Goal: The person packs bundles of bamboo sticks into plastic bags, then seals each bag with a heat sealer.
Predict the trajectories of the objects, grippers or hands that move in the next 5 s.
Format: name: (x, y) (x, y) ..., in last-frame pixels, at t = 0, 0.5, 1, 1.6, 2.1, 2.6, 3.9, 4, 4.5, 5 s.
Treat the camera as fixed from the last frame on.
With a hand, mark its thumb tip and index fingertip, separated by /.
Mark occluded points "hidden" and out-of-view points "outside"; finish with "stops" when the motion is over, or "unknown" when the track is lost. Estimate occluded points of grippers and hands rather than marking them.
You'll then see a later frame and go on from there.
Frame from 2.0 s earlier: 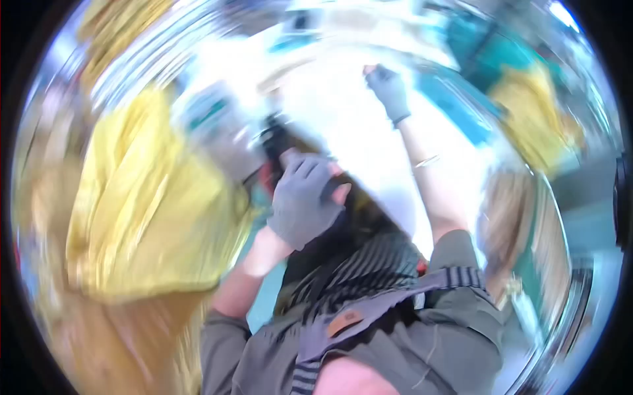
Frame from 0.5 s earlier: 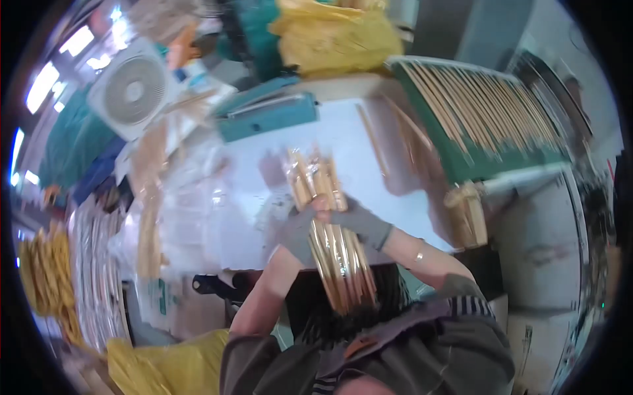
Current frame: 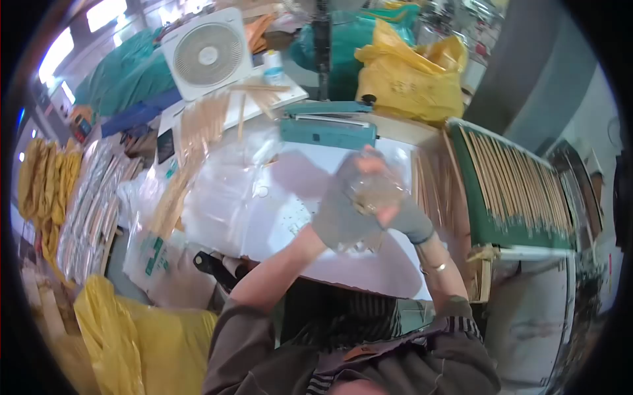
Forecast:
bundle of wrapped bamboo sticks: (374, 197) (267, 310) (251, 302) (294, 302) (282, 308) (297, 308) (342, 300) (346, 290) (353, 206) (339, 196)
clear plastic bag: hidden (204, 222) (187, 220) (247, 228) (224, 234) (253, 235) (345, 292) (352, 288) (404, 207) (388, 193)
batch of loose wrapped bamboo sticks: (514, 183) (514, 183) (514, 183) (514, 183) (514, 183) (514, 183) (514, 183) (514, 183) (517, 184) (474, 187)
left hand: (389, 215)/(380, 166) (250, 257)/(255, 257) (228, 256)/(230, 256) (282, 237)/(292, 225) (270, 253)/(267, 246) (294, 244)/(298, 235) (316, 355)/(328, 340) (322, 325)/(333, 321) (394, 195)/(389, 184) (394, 184)/(392, 179)
right hand: (368, 219)/(375, 156) (244, 218)/(245, 222) (206, 199)/(214, 211) (298, 222)/(293, 230) (293, 226)/(292, 237) (312, 230)/(305, 232) (347, 359)/(346, 365) (334, 360)/(338, 363) (488, 141)/(485, 146) (488, 162)/(492, 168)

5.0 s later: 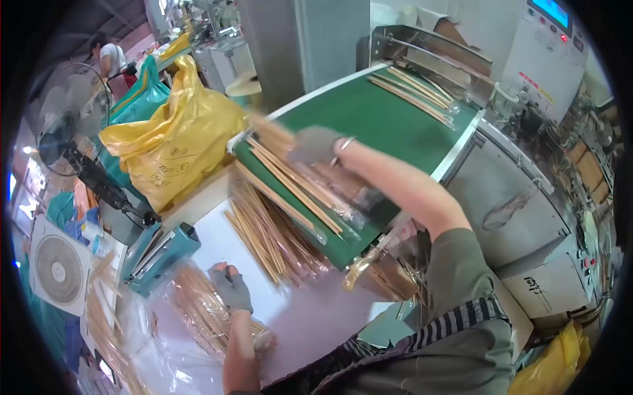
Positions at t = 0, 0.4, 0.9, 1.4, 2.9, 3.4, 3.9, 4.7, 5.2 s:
bundle of wrapped bamboo sticks: (210, 312) (187, 337) (187, 337) (187, 337) (187, 337) (187, 337) (211, 358) (164, 347) (170, 369)
clear plastic bag: (212, 314) (171, 358) (171, 358) (171, 358) (187, 347) (190, 355) (221, 373) (163, 370) (154, 378)
bundle of wrapped bamboo sticks: (272, 235) (239, 265) (243, 264) (243, 326) outside outside (266, 384) (142, 356) (165, 383)
batch of loose wrapped bamboo sticks: (312, 178) (255, 237) hidden hidden hidden hidden hidden hidden hidden
left hand: (231, 267)/(226, 264) (218, 288)/(211, 282) (216, 277)/(206, 273) (222, 320)/(224, 308) outside (219, 388)/(217, 377) outside (117, 383)/(119, 386) unknown
right hand: (287, 158)/(302, 152) (215, 224)/(232, 192) (230, 243)/(241, 213) (224, 326)/(222, 316) (218, 371)/(205, 363) (204, 362)/(206, 364) outside (102, 334)/(103, 337) (113, 326)/(112, 329)

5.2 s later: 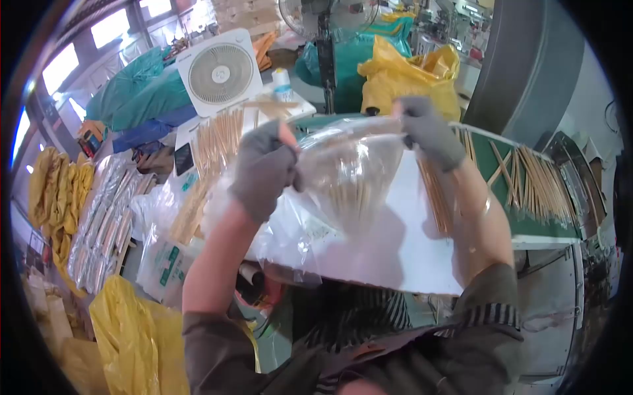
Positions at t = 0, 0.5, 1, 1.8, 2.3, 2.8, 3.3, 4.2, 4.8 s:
bundle of wrapped bamboo sticks: (351, 188) (343, 212) (335, 204) (336, 182) (328, 182) (326, 186) (326, 186) (335, 193) (351, 220)
clear plastic bag: (350, 176) (340, 200) (336, 189) (337, 174) (331, 175) (329, 181) (329, 181) (338, 189) (351, 212)
bundle of wrapped bamboo sticks: (351, 188) (344, 211) (335, 203) (337, 181) (329, 181) (326, 186) (326, 186) (335, 193) (351, 220)
teal heat sealer: (331, 126) (331, 126) (334, 138) (330, 142) (348, 133) (337, 138) stops
left hand: (293, 152)/(291, 151) (329, 207)/(313, 176) (324, 154)/(326, 149) (324, 144)/(336, 147) (309, 148)/(322, 154) (290, 179)/(290, 183) (279, 182)/(280, 190) (335, 170)/(343, 181) (340, 214)/(341, 209)
right hand: (394, 122)/(393, 122) (324, 168)/(331, 156) (361, 120)/(362, 110) (360, 114)/(366, 117) (400, 113)/(410, 119) unknown

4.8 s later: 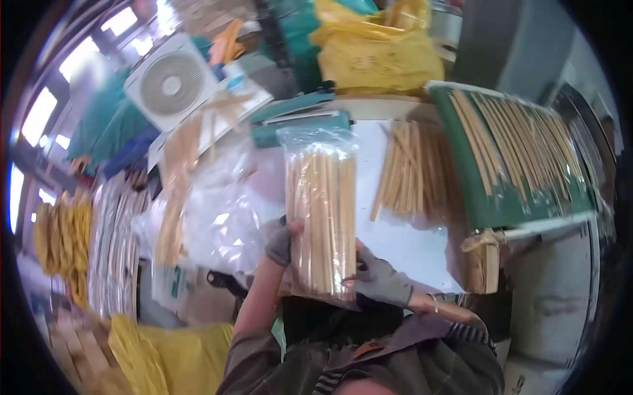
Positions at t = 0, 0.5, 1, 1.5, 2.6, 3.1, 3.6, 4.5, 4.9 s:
bundle of wrapped bamboo sticks: (321, 219) (318, 263) (322, 247) (320, 243) (319, 244) (320, 245) (320, 244) (308, 259) (206, 339)
clear plastic bag: (320, 211) (315, 255) (318, 240) (316, 236) (316, 237) (316, 238) (317, 237) (305, 251) (199, 338)
bundle of wrapped bamboo sticks: (321, 219) (318, 263) (322, 247) (320, 243) (319, 244) (320, 245) (320, 244) (308, 259) (206, 339)
left hand: (300, 223)/(304, 214) (298, 266)/(304, 254) (298, 244)/(298, 231) (292, 242)/(289, 229) (290, 240)/(288, 227) (289, 242)/(287, 226) (289, 242)/(286, 227) (277, 264)/(289, 253) (169, 369)/(169, 353)
right hand: (348, 277)/(351, 241) (339, 272)/(324, 263) (347, 261)/(329, 252) (339, 258)/(323, 252) (340, 254)/(325, 246) (340, 254)/(324, 245) (340, 254)/(325, 245) (319, 277)/(314, 251) (195, 367)/(182, 335)

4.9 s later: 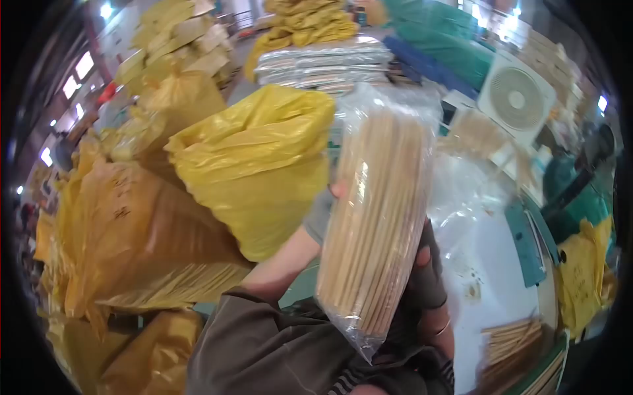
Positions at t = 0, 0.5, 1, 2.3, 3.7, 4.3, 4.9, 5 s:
bundle of wrapped bamboo sticks: (376, 222) (248, 183) hidden hidden hidden hidden hidden hidden
clear plastic bag: (378, 215) (250, 186) hidden hidden hidden hidden hidden hidden
bundle of wrapped bamboo sticks: (376, 222) (248, 183) hidden hidden hidden hidden hidden hidden
large yellow plastic sack: (259, 163) (228, 157) (354, 189) stops
pair of bamboo sticks: hidden hidden hidden hidden (529, 319) (535, 277) (520, 289) (520, 292)
thin clear stick wrapper: hidden hidden hidden hidden (544, 310) (543, 264) (528, 278) (528, 281)
left hand: (337, 186)/(356, 183) (228, 157)/(237, 161) (252, 128)/(246, 128) (502, 296)/(500, 294) (540, 309)/(535, 312) (544, 273)/(539, 282) (538, 268)/(530, 277) (536, 274)/(529, 281)
right hand: (424, 249)/(415, 211) (276, 150)/(283, 152) (430, 199)/(430, 194) unknown

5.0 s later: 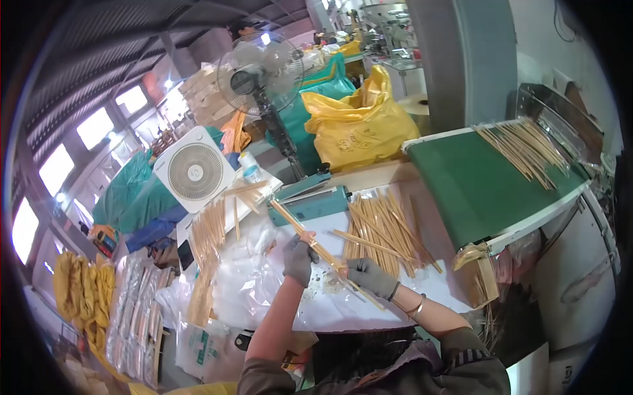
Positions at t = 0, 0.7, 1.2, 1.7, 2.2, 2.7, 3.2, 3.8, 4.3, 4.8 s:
pile of wrapped bamboo sticks: (381, 233) (381, 233) (381, 233) (381, 233) (381, 233) (381, 233) (381, 233) (372, 239) (357, 241) (366, 233)
pair of bamboo sticks: (321, 251) (331, 262) (336, 283) (350, 274) (340, 274) (346, 266) (316, 268) (313, 276) (305, 280) (373, 201)
thin clear stick wrapper: (312, 241) (310, 239) (234, 216) (223, 207) hidden hidden hidden hidden hidden hidden
left hand: (306, 231)/(315, 237) (298, 226)/(303, 230) (253, 230)/(258, 229) (244, 221)/(247, 219) (128, 132)/(134, 118) (308, 129)/(302, 128) (317, 261)/(324, 261) (313, 269)/(314, 270) (304, 259)/(305, 260) (380, 198)/(385, 203)
right hand: (342, 271)/(344, 281) (360, 285)/(357, 295) (365, 307)/(361, 312) (363, 304)/(359, 305) (353, 297)/(349, 299) (361, 296)/(353, 298) (339, 295)/(335, 303) (381, 234)/(395, 217) (353, 254)/(364, 237) (470, 183)/(466, 189)

